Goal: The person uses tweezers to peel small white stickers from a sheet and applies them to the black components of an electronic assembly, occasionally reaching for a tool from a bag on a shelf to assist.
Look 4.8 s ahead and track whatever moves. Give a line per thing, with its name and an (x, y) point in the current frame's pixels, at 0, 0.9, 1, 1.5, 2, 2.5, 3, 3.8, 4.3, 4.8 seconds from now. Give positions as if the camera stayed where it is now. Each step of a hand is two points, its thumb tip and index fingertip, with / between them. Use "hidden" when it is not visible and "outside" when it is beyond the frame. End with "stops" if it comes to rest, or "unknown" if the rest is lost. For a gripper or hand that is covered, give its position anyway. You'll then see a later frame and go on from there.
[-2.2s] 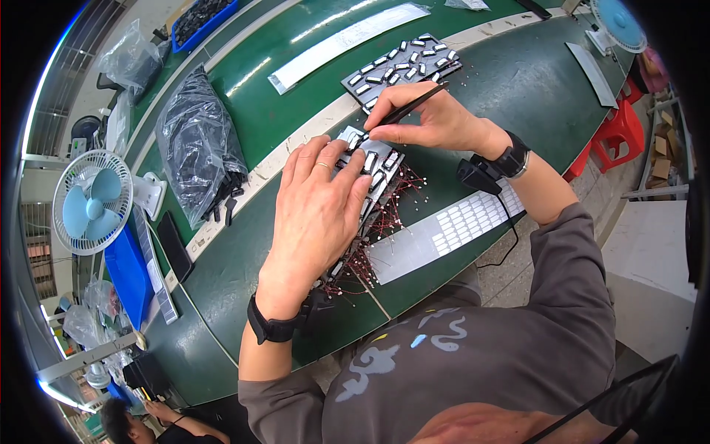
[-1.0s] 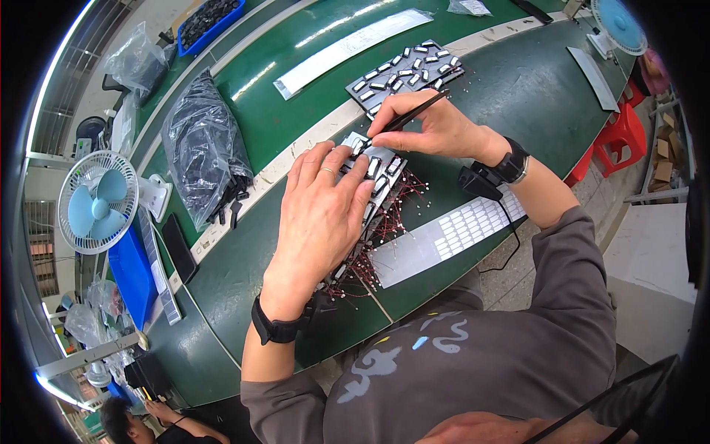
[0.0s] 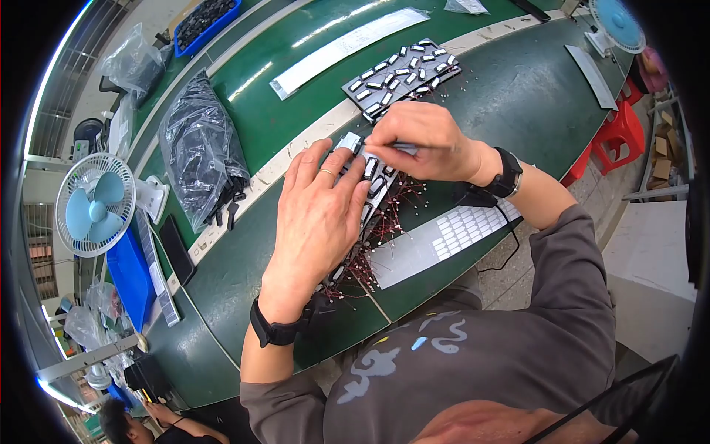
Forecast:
black tweezers: (408, 145) (417, 138) (415, 139) (413, 142) (423, 141) (421, 165) (418, 174) (423, 167) (422, 163) (420, 159)
left hand: (362, 186)/(358, 164) (352, 161)/(344, 147) (352, 161)/(344, 148) stops
right hand: (373, 149)/(378, 144) (388, 157)/(380, 139) (387, 157)/(380, 140) (384, 160)/(378, 145) (383, 145)/(384, 136) (382, 160)/(377, 152) (379, 168)/(374, 159) (385, 165)/(377, 159) unknown

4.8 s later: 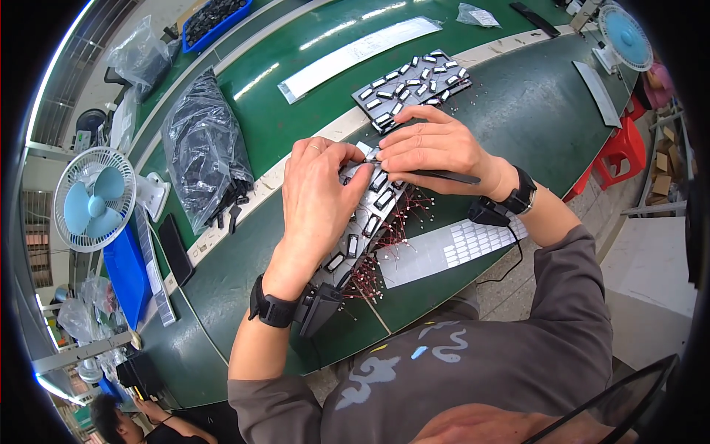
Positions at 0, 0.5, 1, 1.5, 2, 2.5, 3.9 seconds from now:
black tweezers: (430, 173) (437, 152) (438, 132) (444, 126) (503, 111) hidden (458, 213)
sheet of white stickers: (456, 245) (456, 245) (456, 245) (456, 245) (456, 245) (458, 224) (434, 233)
left hand: (363, 169)/(353, 161) (365, 169)/(355, 162) (363, 168)/(353, 158) (369, 175)/(373, 151) (302, 190)/(304, 166) (433, 301)/(437, 257) (428, 313)/(430, 275)
right hand: (396, 178)/(390, 168) (401, 165)/(398, 153) (405, 143)/(401, 134) (410, 136)/(405, 126) (455, 127)/(446, 107) (485, 90)/(480, 73) (431, 234)/(430, 230)

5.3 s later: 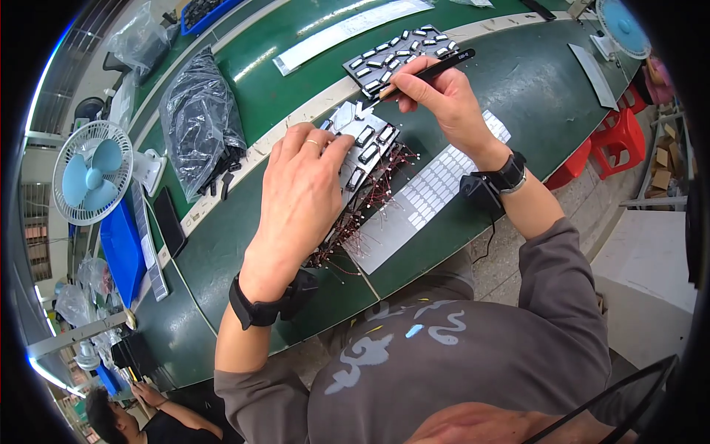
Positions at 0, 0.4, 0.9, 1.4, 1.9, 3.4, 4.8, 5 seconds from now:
black tweezers: (428, 72) (416, 70) (395, 66) (399, 69) (366, 74) (377, 75) (384, 68) (379, 75)
small white sticker: (369, 109) (363, 113) (353, 109) (358, 112) (353, 118) (357, 130) (349, 115) (350, 120)
left hand: (328, 166)/(344, 144) (322, 175)/(343, 153) (330, 190)/(353, 162) (329, 186)/(347, 155) (327, 187)/(351, 157) (335, 189)/(351, 162) (331, 182)/(352, 162) unknown
right hand: (401, 81)/(392, 84) (389, 81)/(383, 87) (370, 79)/(366, 86) (374, 86)/(372, 92) (350, 89)/(355, 93) (359, 107)/(365, 102) (356, 95)/(363, 88) (356, 104)/(362, 96)

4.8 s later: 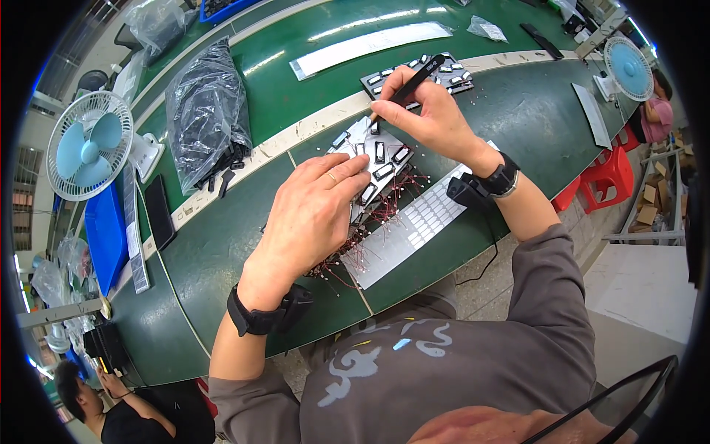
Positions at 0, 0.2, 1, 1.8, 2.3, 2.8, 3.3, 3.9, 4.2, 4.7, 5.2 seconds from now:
black tweezers: (407, 89) (402, 95) (492, 139) (455, 197) (464, 195) (412, 102) (380, 104) (381, 112) (383, 112) stops
small white sticker: hidden hidden hidden (417, 233) (413, 237) (364, 145) (359, 158) (358, 166) stops
right hand: (377, 111)/(383, 105) (375, 120)/(382, 112) (456, 152)/(458, 139) (430, 215)/(434, 210) (440, 203)/(443, 198) (387, 116)/(391, 114) (362, 129)/(367, 126) (358, 142)/(363, 138) (360, 143)/(364, 138) (361, 143)/(368, 138) (364, 139)/(370, 136)

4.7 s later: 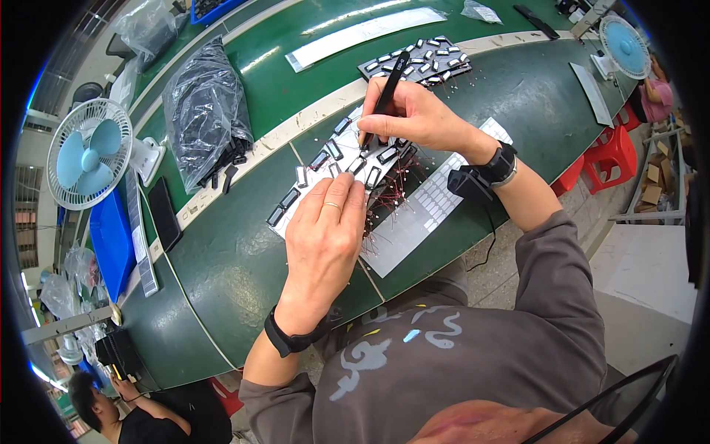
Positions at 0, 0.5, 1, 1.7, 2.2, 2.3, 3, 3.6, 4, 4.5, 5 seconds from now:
black tweezers: (385, 97) (387, 96) (389, 96) (387, 102) (472, 170) (467, 178) (464, 182) (467, 184) (471, 135) (396, 91) (372, 97)
small white sticker: hidden hidden hidden hidden hidden hidden (432, 221) (432, 221) (415, 181) (356, 137) (342, 155)
left hand: (357, 203)/(356, 187) (362, 202)/(354, 184) (362, 200)/(357, 186) (359, 201)/(356, 190) (410, 282)/(425, 255) (422, 279)/(433, 249) (426, 278)/(434, 244) unknown
right hand: (363, 128)/(369, 122) (365, 124)/(371, 120) (363, 125)/(371, 120) (363, 128)/(368, 122) (450, 182)/(451, 180) (444, 197)/(447, 193) (442, 201)/(444, 196) (442, 202)/(447, 198) (447, 144)/(450, 144) (367, 110)/(373, 107) (346, 127)/(353, 124)

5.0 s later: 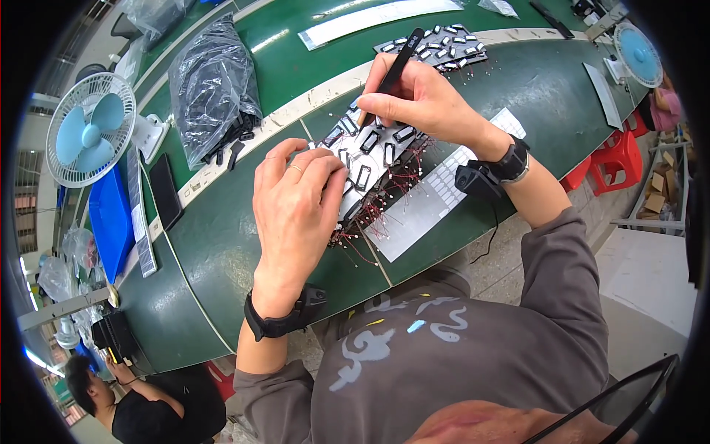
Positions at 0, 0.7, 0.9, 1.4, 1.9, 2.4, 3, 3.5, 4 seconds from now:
black tweezers: (392, 75) (390, 85) (394, 90) (393, 93) (391, 95) (502, 128) (481, 178) (497, 157) (396, 84)
small white sticker: hidden hidden hidden hidden hidden hidden (444, 211) (432, 188) (342, 137)
left hand: (340, 174)/(334, 163) (344, 174)/(335, 161) (344, 173)/(332, 162) (342, 174)/(332, 164) (340, 176)/(335, 160) (350, 231)/(369, 208) (429, 261)/(440, 235) (418, 275)/(433, 258) (335, 196)/(324, 177)
right hand: (363, 104)/(370, 101) (362, 115)/(368, 111) (364, 120)/(370, 115) (361, 124)/(369, 119) (359, 127)/(369, 122) (461, 148)/(461, 140) (459, 196)/(461, 193) (471, 162)/(476, 156) (362, 106)/(366, 99)

